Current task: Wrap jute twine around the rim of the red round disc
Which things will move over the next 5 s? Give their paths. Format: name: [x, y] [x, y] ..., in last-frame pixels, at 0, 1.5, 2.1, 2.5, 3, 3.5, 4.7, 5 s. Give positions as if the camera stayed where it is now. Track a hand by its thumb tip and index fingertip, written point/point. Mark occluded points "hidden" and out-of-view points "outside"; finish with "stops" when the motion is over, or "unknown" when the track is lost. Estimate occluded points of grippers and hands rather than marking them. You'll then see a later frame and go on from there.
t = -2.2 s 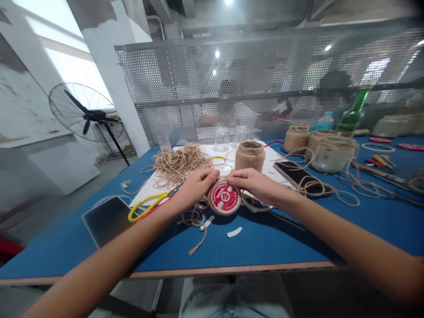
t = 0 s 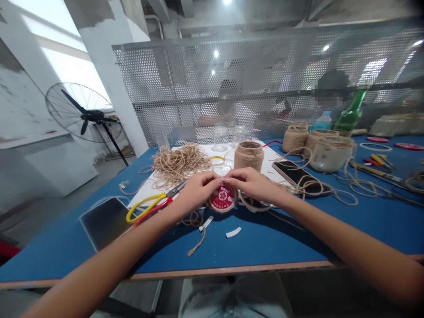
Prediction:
left hand: [222, 180]/[222, 188] [216, 176]/[212, 187] [217, 182]/[217, 183] [221, 183]/[218, 188] [220, 181]/[218, 189] [218, 180]/[221, 181] [217, 180]/[211, 193] [215, 180]/[214, 182]
right hand: [226, 180]/[226, 189] [226, 179]/[228, 191] [225, 183]/[224, 192] [224, 184]/[220, 189] [224, 183]/[221, 189] [230, 177]/[227, 184] [232, 179]/[235, 190] [232, 179]/[236, 188]

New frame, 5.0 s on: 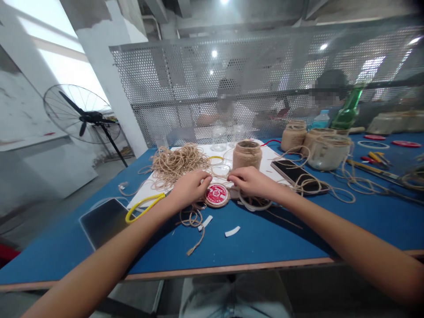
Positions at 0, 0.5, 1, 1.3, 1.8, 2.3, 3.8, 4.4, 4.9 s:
red round disc: [217, 194] [216, 195] [217, 188] [217, 181] [221, 178] [220, 179] [221, 180] [221, 184] [221, 185]
left hand: [213, 180]/[212, 182] [213, 213]/[223, 180] [216, 198]/[219, 178] [217, 190]/[217, 175] [214, 182]/[216, 178] [217, 181]/[217, 180] [218, 181]/[218, 182] [216, 190]/[218, 187] [215, 193]/[219, 188]
right hand: [230, 178]/[234, 188] [233, 180]/[237, 186] [225, 198]/[222, 192] [227, 186]/[224, 185] [230, 178]/[228, 179] [227, 180]/[224, 180] [229, 177]/[224, 179] [234, 175]/[230, 175] unknown

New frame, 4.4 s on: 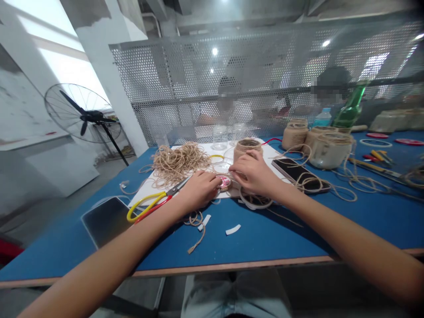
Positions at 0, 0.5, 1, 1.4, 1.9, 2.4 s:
length of jute twine: [229, 172] [228, 180] [229, 184] [229, 186] [233, 183] [231, 180]
left hand: [217, 189]/[219, 185] [216, 191]/[219, 186] [215, 195]/[223, 190] [214, 198]/[223, 192] [206, 181]/[207, 183] [210, 178]/[207, 177]

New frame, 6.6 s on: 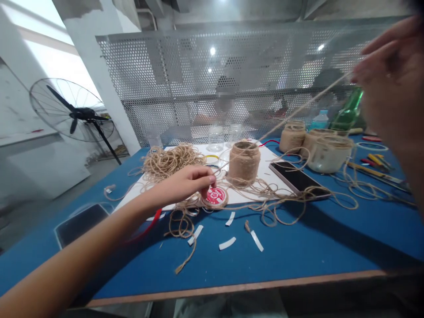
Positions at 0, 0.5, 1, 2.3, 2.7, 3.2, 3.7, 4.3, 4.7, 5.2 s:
length of jute twine: [298, 110] [230, 151] [216, 171] [216, 177] [213, 181] [215, 180] [215, 184] [216, 191] [216, 191] [213, 195]
left hand: [217, 179]/[215, 190] [225, 160]/[231, 148] [214, 170]/[213, 174] [213, 183]/[212, 180] [210, 183]/[209, 185] [214, 184]/[215, 184] [213, 186]/[214, 188] [214, 195]/[212, 196] stops

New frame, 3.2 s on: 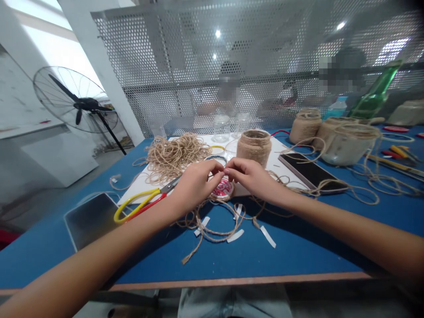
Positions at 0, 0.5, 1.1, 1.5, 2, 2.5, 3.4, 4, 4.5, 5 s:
length of jute twine: [225, 170] [224, 175] [224, 182] [224, 183] [221, 186] [221, 186] [215, 203] [237, 212] [250, 186] [246, 180]
straight white paper strip: [268, 236] [268, 236] [268, 236] [268, 236] [268, 236] [268, 236] [275, 246] [283, 256] [288, 250] [288, 250]
left hand: [223, 175]/[224, 174] [222, 177]/[223, 179] [222, 187]/[219, 187] [222, 188]/[218, 188] [219, 187]/[217, 189] [218, 187]/[219, 192] [221, 185]/[214, 190] stops
right hand: [226, 171]/[227, 177] [226, 176]/[226, 182] [234, 186]/[228, 190] [232, 189]/[225, 191] [230, 189]/[225, 192] [230, 189]/[225, 191] [215, 252]/[208, 234] [263, 234]/[240, 214] [277, 181]/[276, 184] [273, 172]/[271, 174]

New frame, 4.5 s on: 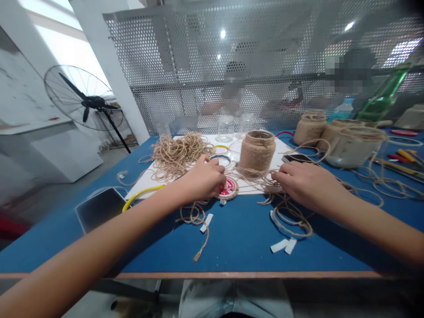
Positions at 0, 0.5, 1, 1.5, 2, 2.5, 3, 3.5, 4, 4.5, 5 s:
length of jute twine: [255, 184] [251, 178] [251, 179] [231, 179] [226, 172] [226, 173] [226, 182] [226, 182] [226, 181] stops
right hand: [281, 180]/[280, 183] [278, 171]/[276, 174] [275, 171]/[272, 174] [243, 181]/[242, 182] [231, 177]/[229, 176] [229, 174]/[226, 174] [239, 189]/[229, 190] [238, 188]/[229, 190] [236, 186]/[230, 188] [239, 184]/[231, 186] [233, 182]/[227, 183]

